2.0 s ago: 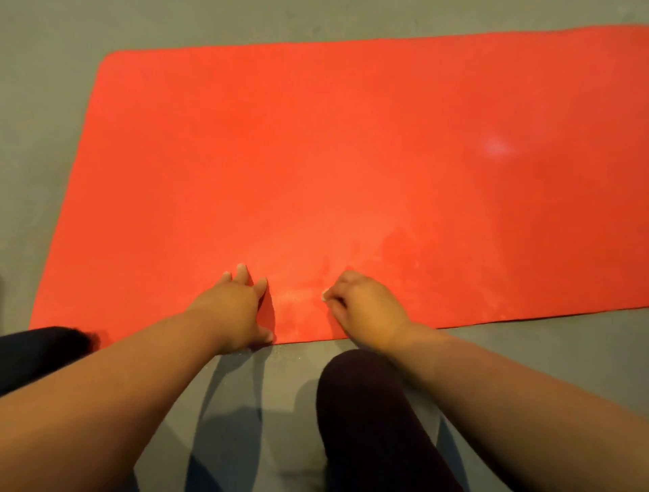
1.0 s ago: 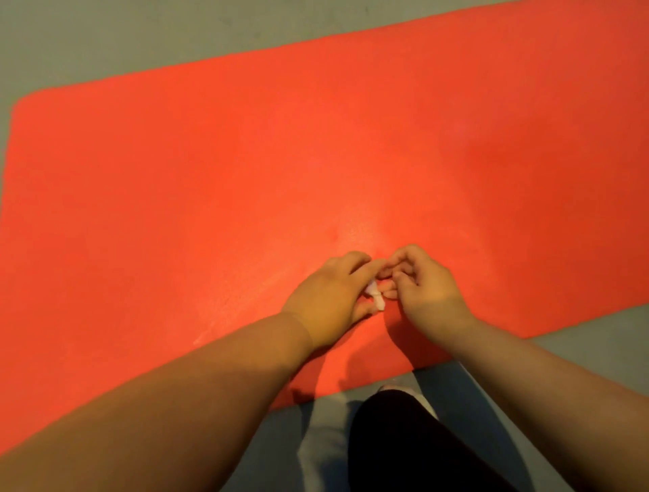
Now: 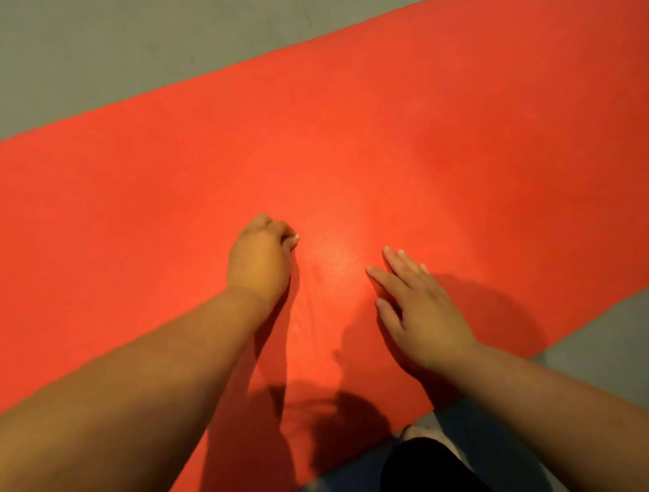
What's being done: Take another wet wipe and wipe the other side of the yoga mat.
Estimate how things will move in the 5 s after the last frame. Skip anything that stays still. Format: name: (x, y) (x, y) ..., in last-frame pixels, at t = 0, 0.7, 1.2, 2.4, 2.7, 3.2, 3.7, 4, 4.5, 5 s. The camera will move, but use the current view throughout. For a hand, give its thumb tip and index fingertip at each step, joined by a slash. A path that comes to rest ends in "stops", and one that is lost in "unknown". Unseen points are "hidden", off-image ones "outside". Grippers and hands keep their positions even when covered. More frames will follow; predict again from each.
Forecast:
small crumpled white wet wipe: (296, 238) (356, 418) (348, 429) (257, 370) (334, 401) (310, 373) (261, 306) (234, 270) (262, 245) (255, 219)
left hand: (288, 238)/(288, 241) (352, 429)/(351, 420) (342, 431)/(347, 432) (255, 364)/(248, 369) (339, 420)/(338, 413) (306, 378)/(303, 376) (275, 341)/(272, 341) (225, 278)/(230, 277) (253, 247)/(257, 252) (264, 235)/(269, 241)
right hand: (381, 302)/(368, 268) (396, 335)/(377, 290) (411, 360)/(389, 306) (428, 357)/(408, 309) (391, 355)/(372, 308) (354, 322)/(344, 278) (342, 319)/(310, 237) (332, 277)/(291, 194) (313, 251)/(295, 167) (304, 243)/(289, 166)

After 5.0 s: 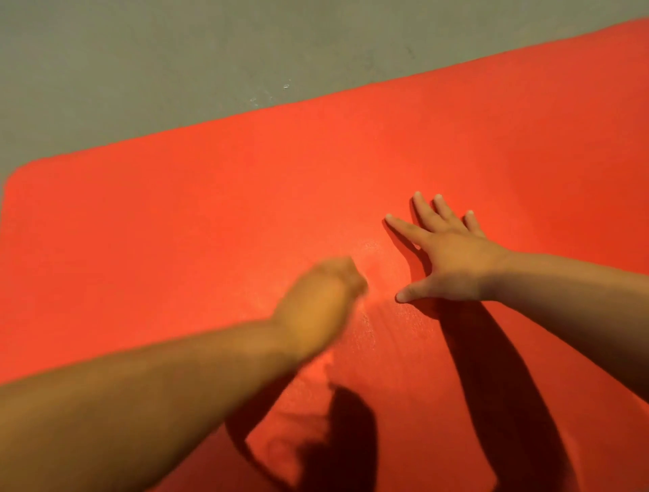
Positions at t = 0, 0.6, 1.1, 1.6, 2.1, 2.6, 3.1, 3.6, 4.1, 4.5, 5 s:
small crumpled white wet wipe: (344, 266) (338, 233) (283, 165) (282, 167) (299, 165) (318, 163) (339, 211) (365, 266) (395, 332) (376, 288) (384, 337)
left hand: (352, 286)/(355, 291) (334, 231)/(335, 233) (279, 161)/(279, 160) (277, 160)/(274, 162) (299, 182)/(298, 186) (314, 172)/(311, 182) (306, 148)/(308, 153) (338, 262)/(337, 262) (394, 340)/(389, 342) (363, 306)/(372, 297) (370, 354)/(375, 345)
right hand: (393, 301)/(385, 213) (375, 256)/(383, 196) (363, 236)/(378, 182) (352, 221)/(369, 171) (338, 192)/(361, 149) (331, 191)/(353, 141) (331, 192)/(350, 140) (359, 186)/(353, 144) (412, 286)/(403, 238) (445, 364)/(430, 306) (476, 423)/(459, 353)

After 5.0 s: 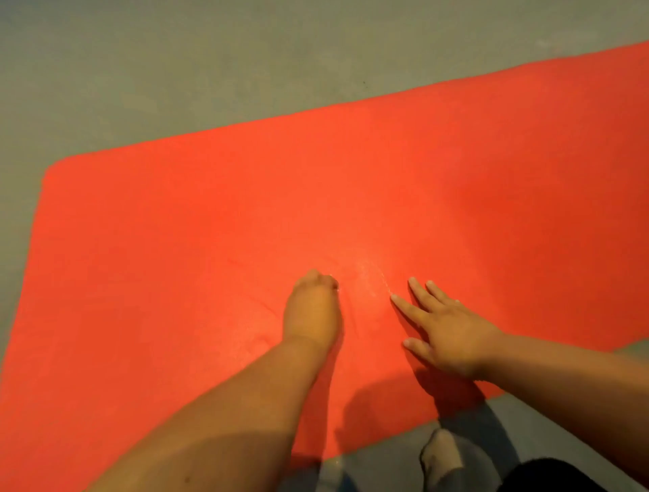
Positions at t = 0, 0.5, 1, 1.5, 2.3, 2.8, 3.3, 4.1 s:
small crumpled white wet wipe: (336, 281) hidden hidden hidden (414, 406) (372, 423) (388, 424) (467, 365)
left hand: (324, 292)/(329, 289) (328, 339)/(332, 334) (329, 365)/(336, 356) (342, 405)/(347, 392) (404, 410)/(414, 390) (338, 428)/(349, 405) (356, 392)/(361, 359) (341, 345)/(350, 316)
right hand: (402, 338)/(391, 289) (430, 384)/(422, 332) (423, 382)/(418, 330) (437, 399)/(430, 345) (442, 398)/(433, 347) (370, 422)/(360, 407) (387, 419)/(389, 420) (474, 357)/(474, 360)

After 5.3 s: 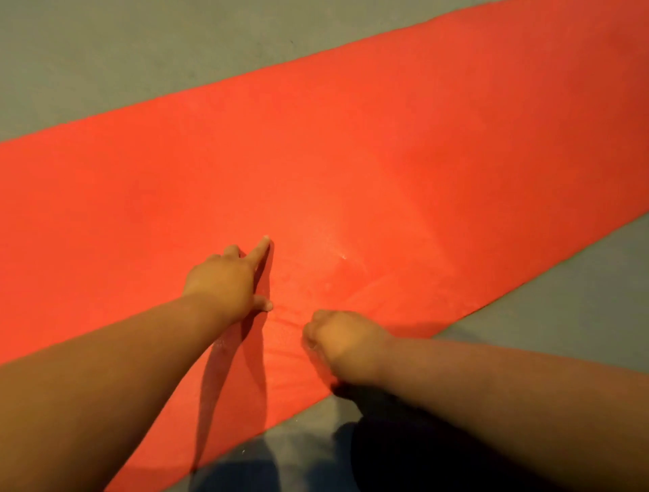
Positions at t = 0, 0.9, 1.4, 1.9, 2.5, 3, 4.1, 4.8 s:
small crumpled white wet wipe: hidden hidden hidden hidden (312, 206) (302, 178) (293, 133) (202, 183)
left hand: (272, 306)/(264, 234) (248, 263)/(255, 207) (232, 222)/(222, 164) (234, 226)/(220, 164) (222, 206)/(218, 163) (208, 190)/(191, 153) (200, 182)/(181, 126) (181, 174)/(164, 121)
right hand: (316, 338)/(310, 336) (313, 306)/(308, 305) (286, 305)/(285, 308) (283, 281)/(282, 283) (314, 205)/(314, 207) (303, 176)/(305, 178) (293, 131)/(298, 135) (205, 175)/(206, 180)

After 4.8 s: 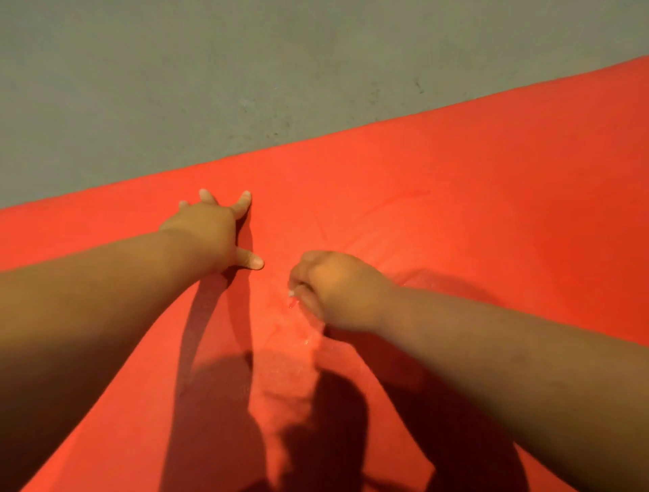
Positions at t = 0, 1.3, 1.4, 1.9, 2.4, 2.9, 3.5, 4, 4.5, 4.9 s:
small crumpled white wet wipe: (292, 293) (267, 201) (271, 196) (287, 152) (366, 345) (525, 420) outside outside outside outside
left hand: (261, 265)/(248, 186) (264, 266)/(251, 183) (265, 265)/(251, 181) (265, 264)/(252, 181) (263, 263)/(251, 197) (386, 419)/(407, 349) outside/(531, 391) outside/(522, 412) outside/(542, 454) outside/(545, 459)
right hand: (298, 286)/(296, 285) (271, 196)/(270, 198) (274, 190)/(273, 191) (291, 147)/(294, 150) (372, 342)/(366, 342) (540, 426)/(529, 421) outside outside outside outside

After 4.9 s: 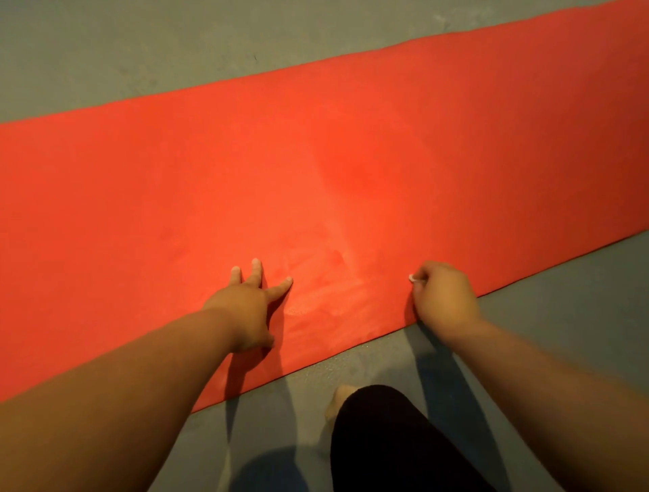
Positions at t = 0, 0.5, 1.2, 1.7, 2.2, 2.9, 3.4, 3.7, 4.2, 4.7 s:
small crumpled white wet wipe: (414, 278) (375, 260) (294, 288) (336, 234) (332, 212) (265, 212) (306, 166) (328, 142) (288, 136) (274, 132)
left hand: (274, 340)/(294, 273) (254, 293)/(262, 248) (224, 288)/(242, 225) (220, 255)/(229, 213) (218, 236)/(219, 189) (205, 202)/(202, 146) (196, 179)/(196, 127) (191, 173)/(190, 123) (189, 172)/(192, 117) (190, 175)/(194, 118)
right hand: (425, 281)/(419, 281) (384, 263)/(382, 263) (301, 283)/(297, 282) (343, 237)/(340, 236) (340, 218)/(335, 214) (269, 216)/(268, 216) (239, 214)/(236, 215) (332, 140)/(335, 142) (292, 140)/(295, 139) (277, 127)/(281, 133)

